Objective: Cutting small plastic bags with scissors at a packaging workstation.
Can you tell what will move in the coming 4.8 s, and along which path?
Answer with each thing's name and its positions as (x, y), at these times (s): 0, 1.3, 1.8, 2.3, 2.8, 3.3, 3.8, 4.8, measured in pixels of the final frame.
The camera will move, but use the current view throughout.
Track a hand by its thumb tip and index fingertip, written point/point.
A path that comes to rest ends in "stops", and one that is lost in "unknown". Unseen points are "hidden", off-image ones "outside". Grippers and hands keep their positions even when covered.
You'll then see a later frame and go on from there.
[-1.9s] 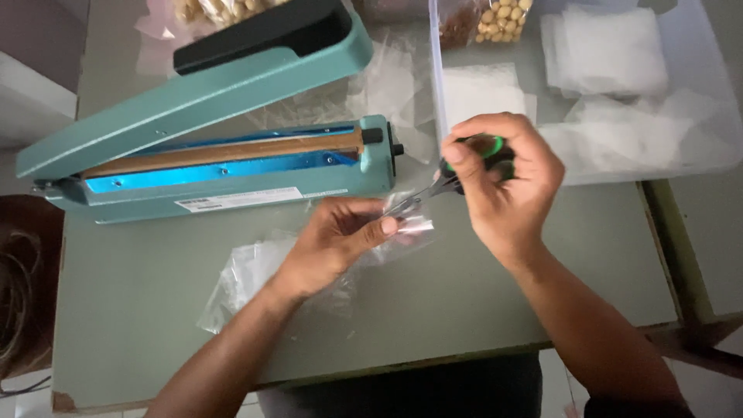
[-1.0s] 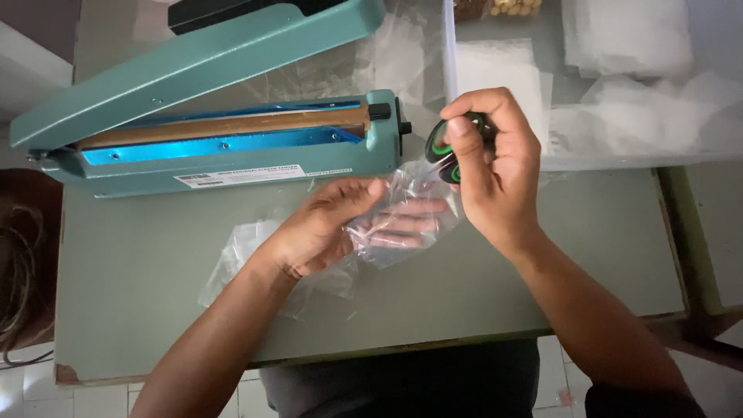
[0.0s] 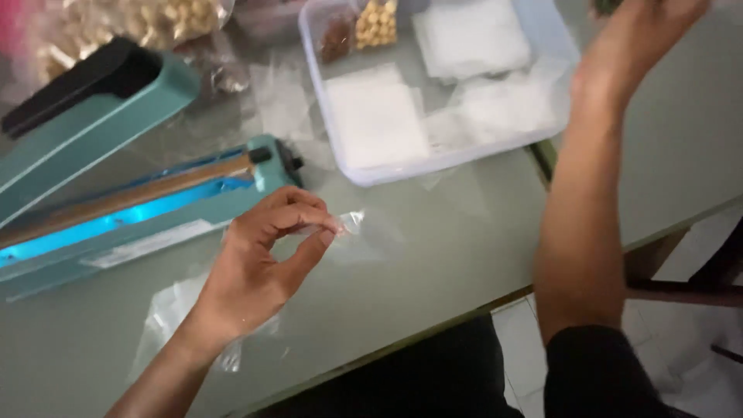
green and black scissors: hidden hidden hidden (525, 30) (522, 31) (435, 89) (404, 123) (388, 150)
small clear plastic bag: hidden hidden hidden (241, 285) (258, 277) (298, 237) (305, 217) (307, 209)
left hand: (333, 228)/(343, 228) (292, 234)/(293, 221) (234, 297)/(218, 272) (226, 300)/(204, 288) (204, 307)/(251, 257) (294, 214)/(289, 236) (298, 204)/(317, 201) (313, 219)/(313, 204)

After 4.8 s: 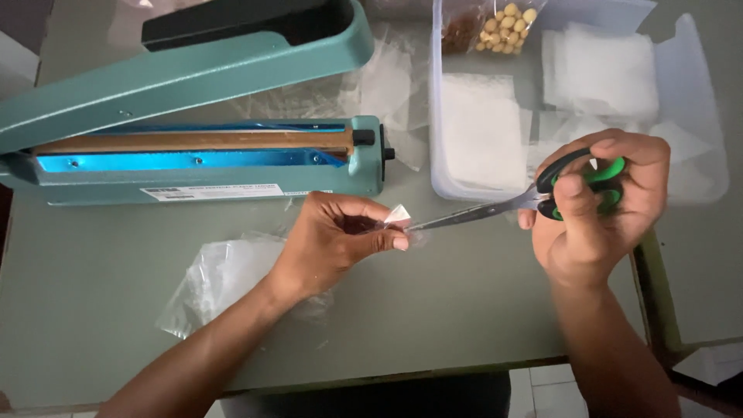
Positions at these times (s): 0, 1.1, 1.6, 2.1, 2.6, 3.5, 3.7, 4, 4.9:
green and black scissors: (529, 200) (437, 256) outside outside outside hidden hidden hidden (568, 183)
small clear plastic bag: (401, 229) (405, 271) (461, 245) (617, 136) hidden hidden hidden hidden hidden
small clear plastic bag: hidden hidden hidden hidden hidden hidden hidden (296, 281) (417, 244)
left hand: (406, 243)/(407, 224) (382, 238)/(417, 225) (441, 238)/(445, 230) (620, 121)/(624, 112) (617, 125)/(626, 106) (291, 309)/(284, 271) (302, 315)/(299, 284) (293, 296)/(295, 290) (395, 239)/(392, 230)
right hand: (566, 177)/(596, 156) (448, 223)/(426, 200) outside outside outside unknown

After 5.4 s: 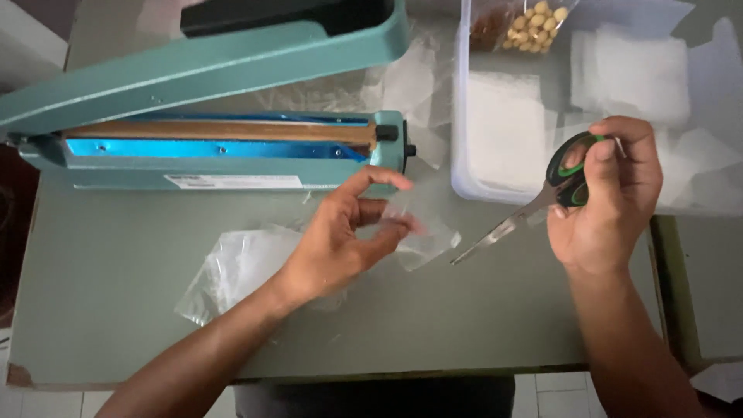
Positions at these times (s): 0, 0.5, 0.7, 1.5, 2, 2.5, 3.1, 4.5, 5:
green and black scissors: (543, 200) (556, 190) (543, 200) (448, 242) (431, 250) (431, 250) (442, 240) (437, 246) (566, 174)
small clear plastic bag: (418, 232) (417, 232) (422, 238) (435, 264) (409, 264) (393, 295) (406, 273) (400, 269) (407, 240)
left hand: (405, 229)/(407, 199) (417, 233)/(414, 227) (420, 240)/(422, 232) (429, 262)/(433, 255) (422, 248)/(418, 255) (417, 251)/(435, 266) (405, 243)/(430, 248) (410, 248)/(409, 238) (399, 225)/(390, 220)
right hand: (604, 141)/(594, 140) (608, 160)/(639, 143) (595, 177)/(636, 160) (458, 237)/(493, 210) (447, 219)/(467, 209) (441, 223)/(465, 206) (453, 206)/(468, 193) (452, 218)/(471, 202) (634, 143)/(654, 125)

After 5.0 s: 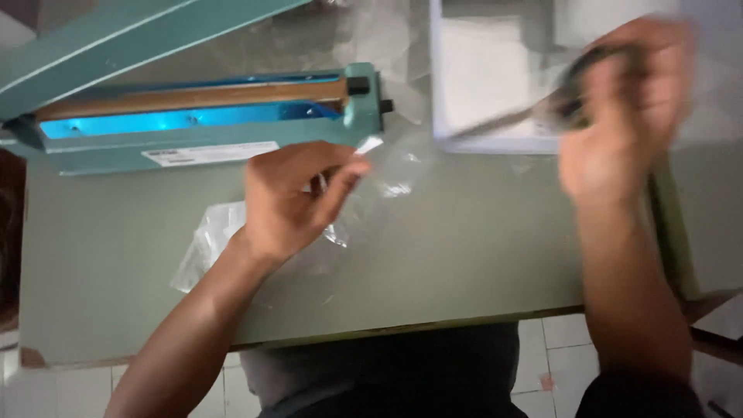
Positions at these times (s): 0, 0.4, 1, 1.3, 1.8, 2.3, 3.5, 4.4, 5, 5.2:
green and black scissors: (540, 109) outside outside outside outside (547, 98) (427, 194) (409, 181) (445, 189) (449, 168)
small clear plastic bag: (377, 188) (482, 188) (590, 96) hidden hidden hidden hidden hidden hidden hidden
small clear plastic bag: hidden hidden hidden hidden hidden (276, 236) (341, 214) (345, 170) (361, 193) (355, 210)
left hand: (365, 172)/(360, 171) (486, 141)/(469, 139) (616, 58)/(595, 73) (630, 85)/(638, 46) (311, 202)/(320, 192) (267, 218)/(261, 215) (320, 166)/(327, 165) (311, 167)/(297, 141) (314, 170)/(313, 149) (329, 180)/(334, 171)
right hand: (605, 65)/(626, 45) outside outside outside outside (601, 40)/(602, 21) (417, 185)/(426, 132) (404, 174)/(411, 137) (443, 160)/(454, 117) (452, 133)/(468, 97)

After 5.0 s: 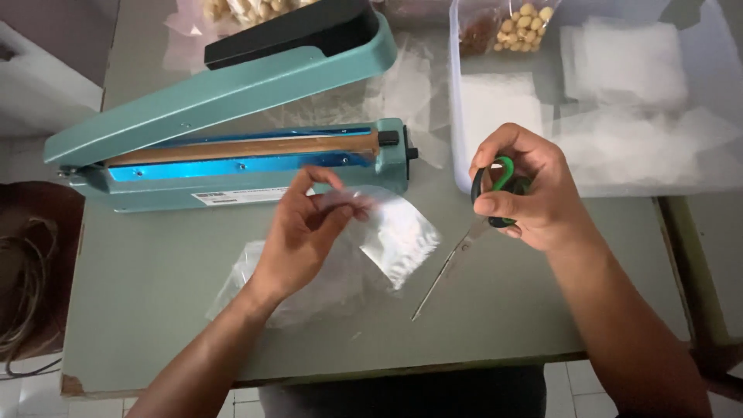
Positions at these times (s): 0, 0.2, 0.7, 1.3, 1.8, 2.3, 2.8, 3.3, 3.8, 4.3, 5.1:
green and black scissors: (472, 232) (476, 213) (490, 181) (490, 182) (442, 212) (402, 238) (405, 261) (586, 119) outside outside (688, 74)
small clear plastic bag: (392, 235) (387, 250) (372, 253) (364, 234) (385, 255) (370, 278) (369, 279) (392, 253) (626, 148) hidden hidden
left hand: (350, 213)/(350, 194) (363, 222)/(368, 214) (366, 223)/(362, 226) (374, 229)/(372, 218) (386, 245)/(394, 234) (376, 241)/(408, 248) (375, 243)/(405, 250) (371, 218)/(402, 225) (603, 116)/(620, 117) (633, 135)/(669, 107) (380, 262)/(386, 228)
right hand: (470, 207)/(479, 167) (479, 183)/(492, 151) (509, 148)/(536, 131) (507, 152)/(542, 135) (444, 195)/(465, 172) (397, 228)/(407, 197) (407, 246)/(402, 214) (662, 74)/(676, 66) outside outside outside

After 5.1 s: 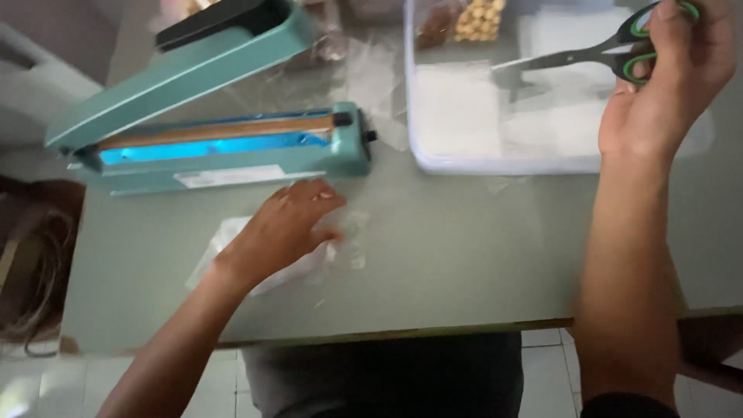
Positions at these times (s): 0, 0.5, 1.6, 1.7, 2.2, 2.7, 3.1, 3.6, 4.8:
green and black scissors: (598, 53) (493, 107) (481, 128) (484, 130) (459, 143) (446, 150) (425, 156) (352, 205) (618, 44)
small clear plastic bag: (342, 238) (345, 216) (338, 189) (336, 197) (341, 202) (349, 206) (354, 207) (339, 216) (351, 216)
left hand: (336, 239)/(342, 208) (326, 186)/(322, 186) (329, 193)/(318, 169) (329, 194)/(331, 163) (339, 204)/(340, 191) (343, 208)/(346, 194) (343, 215)/(348, 196) (346, 202)/(342, 222) (345, 187)/(340, 202)
right hand: (656, 15)/(670, 21) (535, 55)/(544, 52) (513, 77)/(519, 75) (516, 77)/(524, 75) (490, 93)/(503, 93) (477, 101)/(496, 99) (449, 117)/(472, 112) (361, 198)/(372, 172) (669, 18)/(681, 7)

